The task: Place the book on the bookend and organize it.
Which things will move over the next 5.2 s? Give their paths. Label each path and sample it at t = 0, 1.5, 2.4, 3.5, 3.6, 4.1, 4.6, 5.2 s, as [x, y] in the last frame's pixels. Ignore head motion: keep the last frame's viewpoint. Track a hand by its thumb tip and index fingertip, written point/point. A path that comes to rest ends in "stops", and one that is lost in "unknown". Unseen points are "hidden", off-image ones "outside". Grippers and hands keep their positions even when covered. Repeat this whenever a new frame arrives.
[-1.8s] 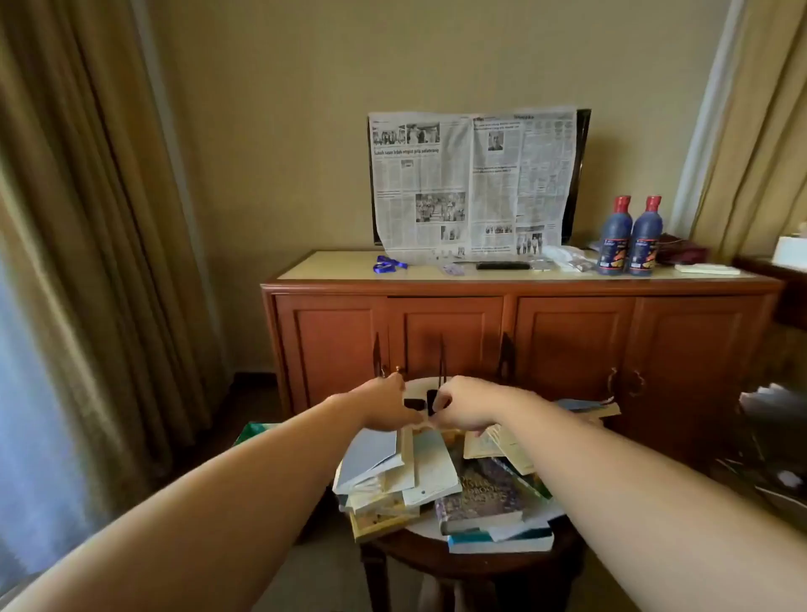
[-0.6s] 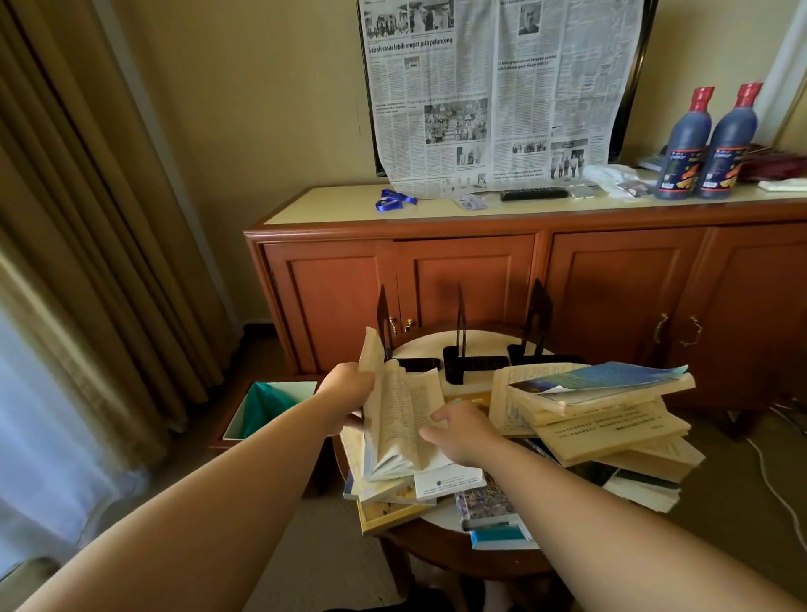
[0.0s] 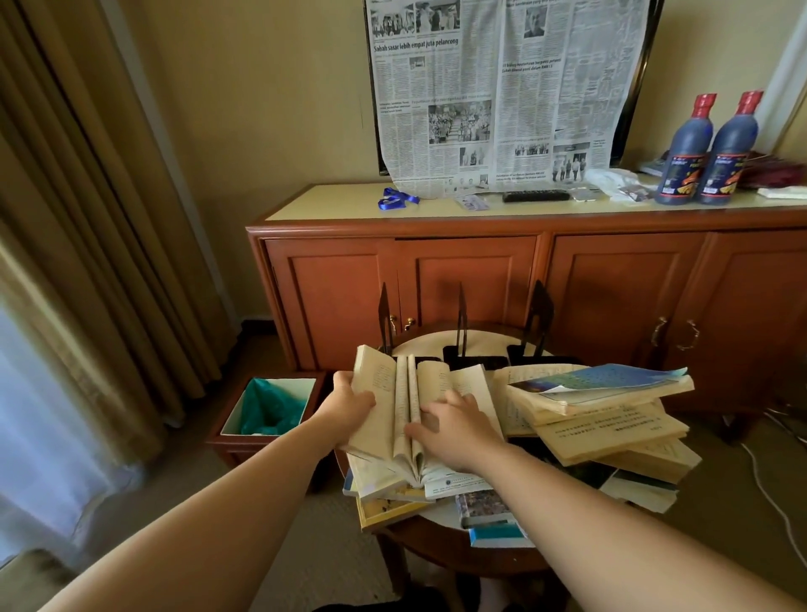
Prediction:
gray-covered paperback book: [401, 414] [412, 422] [410, 429] [408, 437] [408, 436] [414, 429] stops
left hand: [369, 394]/[351, 378] [434, 443]/[438, 409] [442, 457]/[431, 398] [445, 463]/[432, 400] [445, 462]/[431, 399] [448, 460]/[433, 394] [423, 406]/[403, 401] [433, 421]/[441, 378]
right hand: [405, 422]/[415, 416] [478, 439]/[458, 418] [443, 402]/[430, 383] [451, 409]/[439, 387] [452, 407]/[439, 380] [456, 447]/[456, 413] [446, 432]/[456, 411] [442, 429]/[469, 391]

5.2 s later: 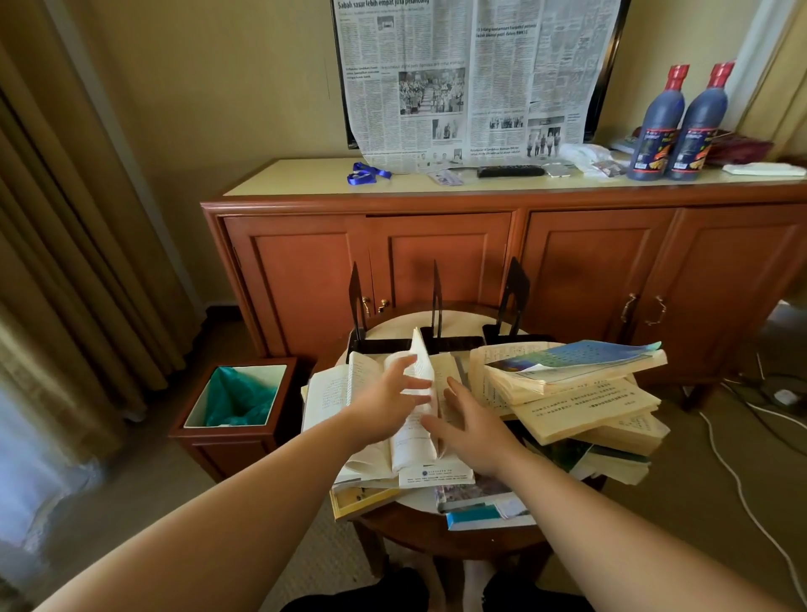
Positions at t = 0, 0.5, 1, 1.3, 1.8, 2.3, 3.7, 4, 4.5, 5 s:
left hand: [407, 405]/[415, 360] [426, 441]/[410, 379] [429, 461]/[410, 380] [432, 460]/[411, 381] [434, 459]/[411, 381] [431, 461]/[409, 381] [405, 371]/[411, 366] [411, 433]/[435, 400] [429, 453]/[416, 376] [429, 458]/[410, 378]
right hand: [418, 413]/[444, 372] [448, 423]/[433, 409] [418, 386]/[422, 365] [422, 389]/[420, 362] [436, 435]/[430, 398] [429, 388]/[426, 366] [414, 406]/[443, 362] [433, 410]/[435, 363] [435, 427]/[427, 405] [427, 381]/[425, 361]

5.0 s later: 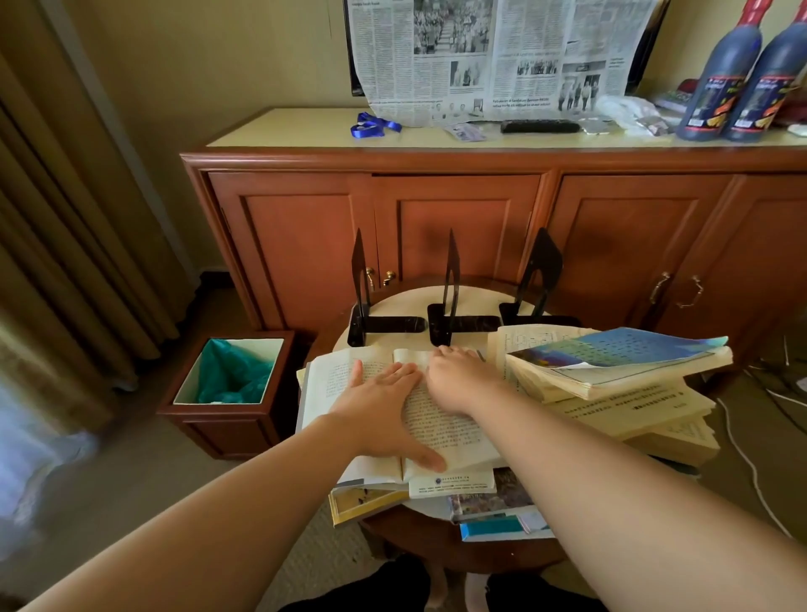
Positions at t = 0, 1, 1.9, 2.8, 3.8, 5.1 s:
gray-covered paperback book: [397, 415] [400, 414] [397, 418] [390, 404] [405, 355] [392, 291]
left hand: [442, 462]/[420, 365] [444, 464]/[420, 367] [411, 415]/[373, 355] [350, 400]/[342, 370] [382, 357]/[384, 320] [382, 287]/[382, 274]
right hand: [439, 368]/[437, 344] [439, 376]/[431, 350] [441, 415]/[450, 377] [435, 392]/[484, 357] [419, 334]/[416, 344] [419, 366]/[442, 334]

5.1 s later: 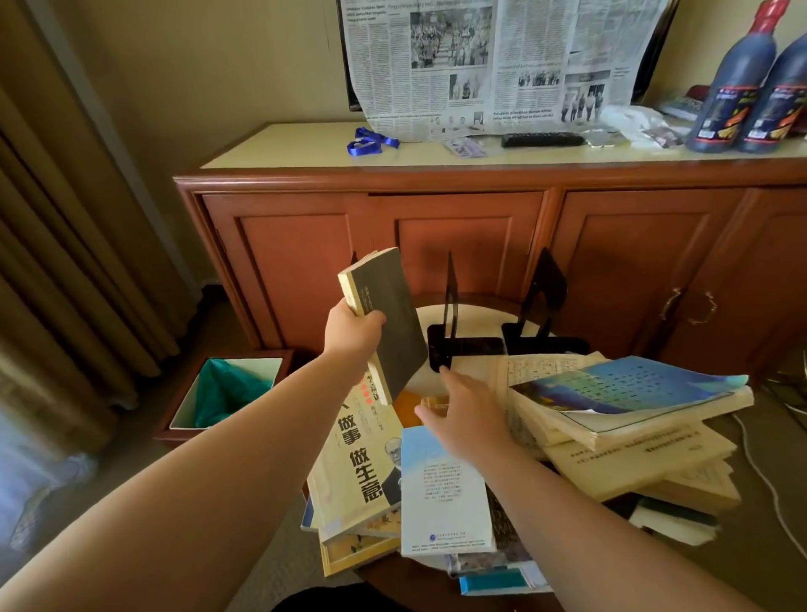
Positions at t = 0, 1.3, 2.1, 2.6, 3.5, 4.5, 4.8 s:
gray-covered paperback book: [386, 323] [435, 303] [406, 310] stops
blue-covered book with yellowed pages: [627, 414] [627, 414] [628, 414] [596, 406] [429, 413] [401, 429] [404, 429]
left hand: [377, 316]/[377, 302] [431, 332]/[422, 289] [556, 451]/[565, 387] [559, 395]/[533, 408] [382, 484]/[393, 379] [406, 430]/[355, 400] [378, 436]/[367, 393]
right hand: [416, 400]/[440, 364] [423, 389]/[437, 377] [549, 496]/[540, 497] [619, 461]/[666, 454] [488, 427]/[484, 420] [445, 450]/[453, 422] [447, 459]/[440, 434]

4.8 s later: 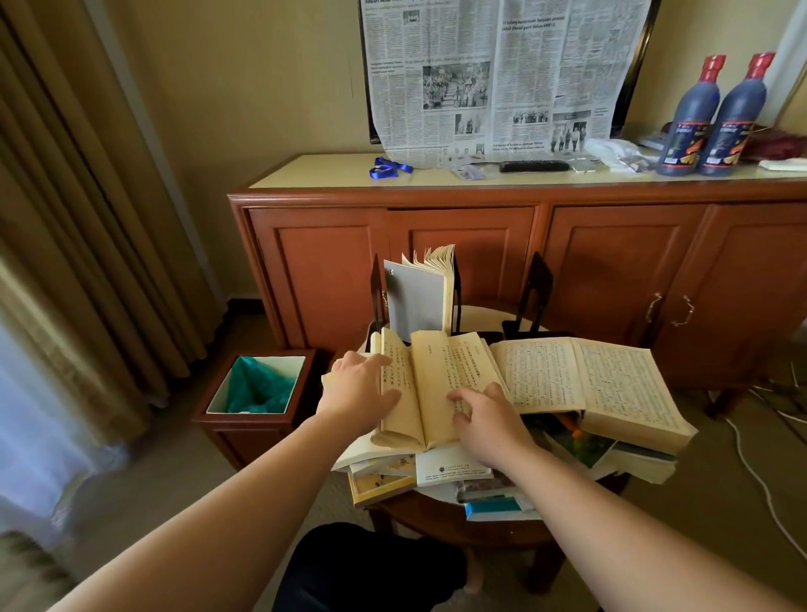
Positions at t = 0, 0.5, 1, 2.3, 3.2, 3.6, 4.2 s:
blue-covered book with yellowed pages: [419, 392] [418, 389] [414, 392] [411, 406] [411, 407] [412, 402] [413, 399]
left hand: [399, 390]/[389, 359] [417, 399]/[427, 392] [434, 417]/[438, 393] [442, 431]/[430, 383] [441, 432]/[431, 381] [440, 428]/[411, 350] [423, 361]/[430, 358]
right hand: [454, 409]/[449, 392] [428, 420]/[456, 388] [486, 404]/[500, 363] [443, 392]/[443, 354] [447, 379]/[440, 356] [452, 410]/[449, 378] [432, 393]/[459, 363]

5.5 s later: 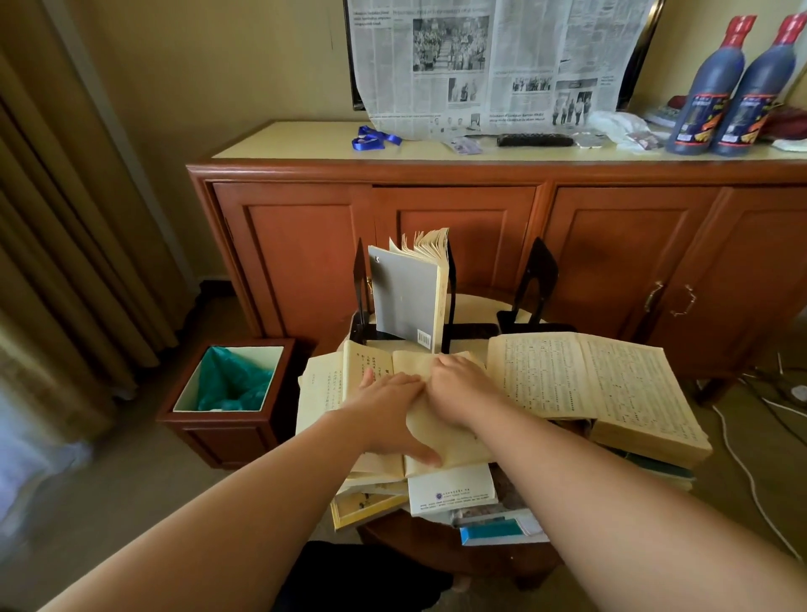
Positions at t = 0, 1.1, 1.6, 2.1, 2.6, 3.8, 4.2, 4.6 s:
left hand: [441, 459]/[427, 379] [442, 461]/[429, 378] [445, 461]/[425, 375] [392, 369]/[374, 392] [413, 393]/[417, 361] [443, 458]/[424, 371] stops
right hand: [443, 378]/[437, 365] [439, 379]/[430, 362] [454, 426]/[451, 384] [443, 415]/[456, 387] [425, 416]/[458, 384] [441, 383]/[431, 359] [435, 412]/[434, 358] [459, 443]/[439, 393]

